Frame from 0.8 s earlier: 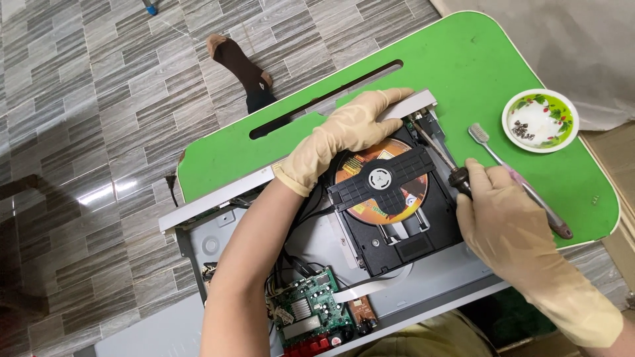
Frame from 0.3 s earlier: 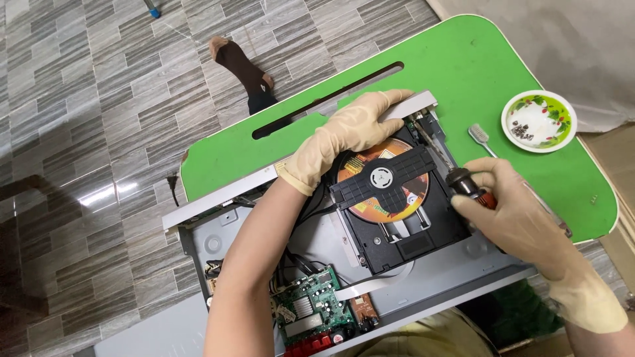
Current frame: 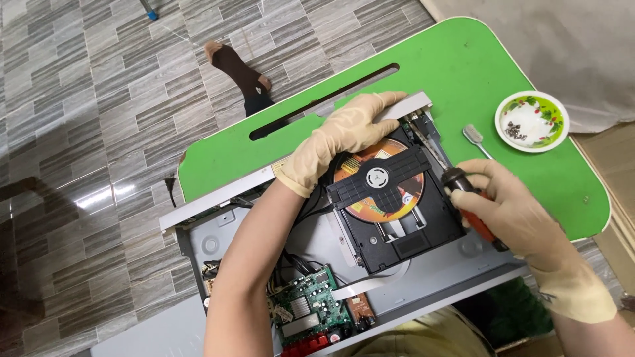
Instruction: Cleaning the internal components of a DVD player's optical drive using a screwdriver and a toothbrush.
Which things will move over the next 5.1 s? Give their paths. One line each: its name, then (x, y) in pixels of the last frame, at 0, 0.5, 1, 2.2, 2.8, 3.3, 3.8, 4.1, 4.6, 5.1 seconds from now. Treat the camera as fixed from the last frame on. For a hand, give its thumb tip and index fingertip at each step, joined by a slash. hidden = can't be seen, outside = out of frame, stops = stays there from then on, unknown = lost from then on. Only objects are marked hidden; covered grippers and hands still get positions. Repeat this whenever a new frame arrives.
left hand: (395, 124)/(406, 95) (466, 179)/(465, 179) (462, 185)/(468, 186) (406, 108)/(415, 95) (405, 107)/(414, 95) (401, 110)/(415, 96) (399, 110)/(414, 96) (399, 113)/(415, 95) (397, 124)/(414, 92) (393, 125)/(410, 90)
right hand: (455, 195)/(451, 176) (467, 201)/(481, 152) (476, 254)/(501, 197) (476, 228)/(490, 212) (483, 209)/(483, 197) (480, 214)/(500, 182) (461, 220)/(487, 194) (460, 215)/(481, 194) (471, 204)/(482, 188) (461, 209)/(475, 196)

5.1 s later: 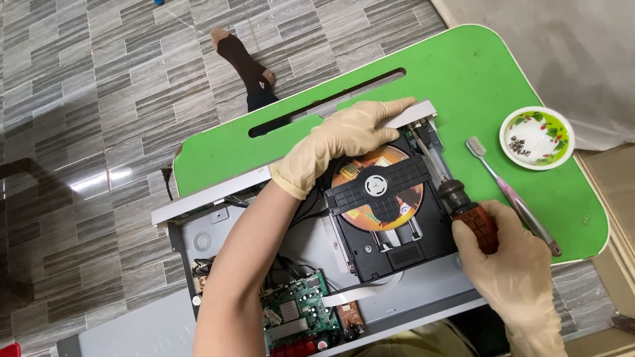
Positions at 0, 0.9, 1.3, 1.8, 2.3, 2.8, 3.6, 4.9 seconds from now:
left hand: (396, 133)/(416, 98) (396, 132)/(413, 100) (398, 132)/(412, 100) (397, 132)/(412, 101) (397, 132)/(412, 100) (396, 133)/(411, 100) (397, 131)/(412, 101) (327, 155)/(340, 138)
right hand: (459, 225)/(474, 212) (462, 228)/(485, 198) (459, 242)/(485, 206) (460, 241)/(489, 204) (459, 241)/(489, 203) (464, 238)/(488, 211) (463, 237)/(494, 205) (471, 234)/(484, 208)

